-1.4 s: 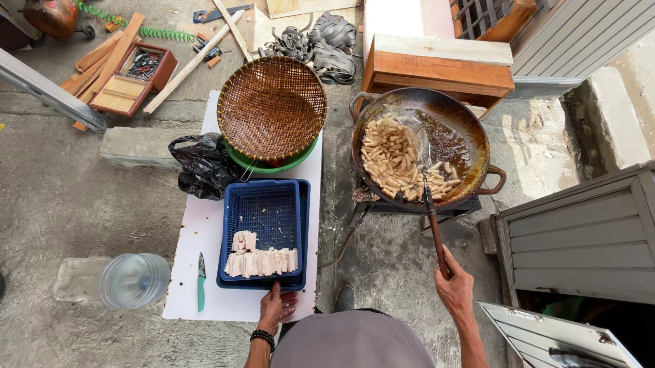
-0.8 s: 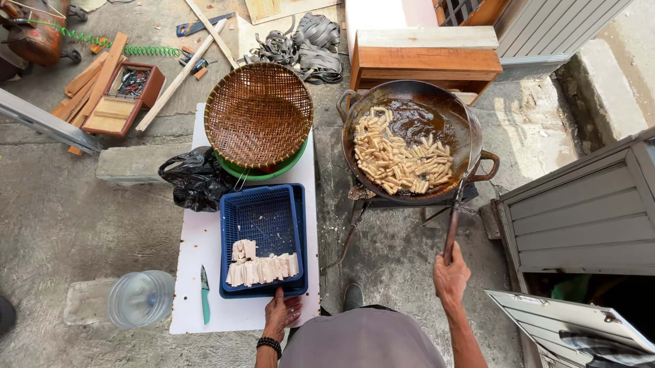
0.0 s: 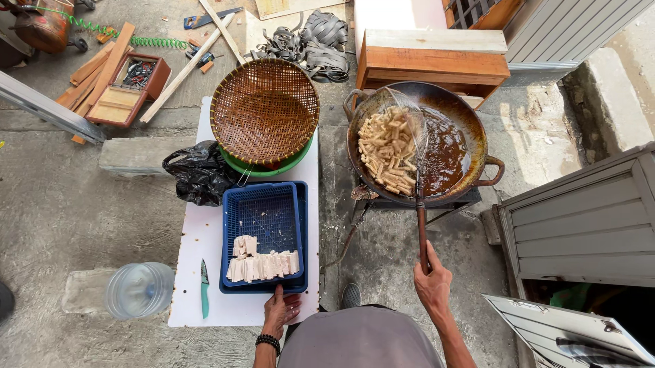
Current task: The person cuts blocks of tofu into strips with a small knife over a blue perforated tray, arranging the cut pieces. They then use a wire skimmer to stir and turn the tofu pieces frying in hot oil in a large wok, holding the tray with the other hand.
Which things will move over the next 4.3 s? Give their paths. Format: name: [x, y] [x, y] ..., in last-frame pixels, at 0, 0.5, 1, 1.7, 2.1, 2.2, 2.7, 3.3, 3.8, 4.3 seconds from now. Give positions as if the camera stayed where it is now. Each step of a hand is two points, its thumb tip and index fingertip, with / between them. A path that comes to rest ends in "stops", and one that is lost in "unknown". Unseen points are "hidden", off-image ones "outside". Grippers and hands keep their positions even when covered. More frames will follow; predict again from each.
wire skimmer with wooden handle: [420, 174] [461, 158] [425, 169] [427, 171] [418, 187] [420, 184] [423, 179] [466, 184] [424, 182] [475, 165]
batch of golden fried tofu strips: [388, 149] [389, 147] [390, 150] [396, 157] [401, 155] [403, 154] [406, 150] [410, 148] [398, 146] [401, 146]
right hand: [419, 263]/[429, 241] [448, 232]/[456, 215] [434, 234]/[434, 217] [439, 264]/[446, 240] [427, 264]/[431, 242] [427, 264]/[431, 243] [424, 260]/[432, 239] [438, 259]/[449, 246] [415, 272]/[427, 251] [455, 244]/[469, 226]

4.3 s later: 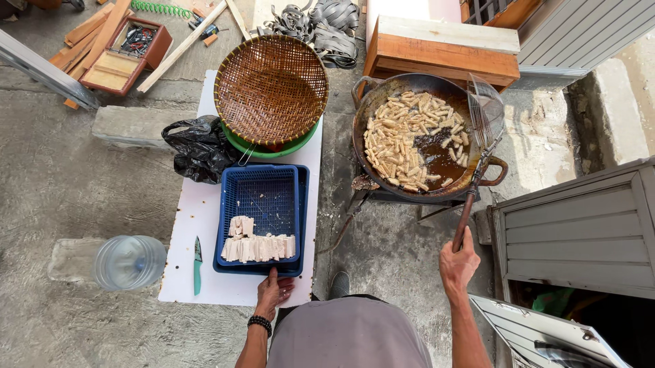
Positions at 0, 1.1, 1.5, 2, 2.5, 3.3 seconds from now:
wire skimmer with wooden handle: [480, 164] [450, 173] [463, 186] [415, 168] [424, 164] [420, 169]
batch of golden fried tofu strips: [407, 138] [402, 152] [400, 151] [397, 131] [388, 145] [395, 136]
right hand: [452, 240]/[467, 224] [447, 266]/[458, 246] [432, 256]/[434, 250] [408, 228]/[409, 213] [420, 261]/[433, 239] [424, 227]/[423, 212]

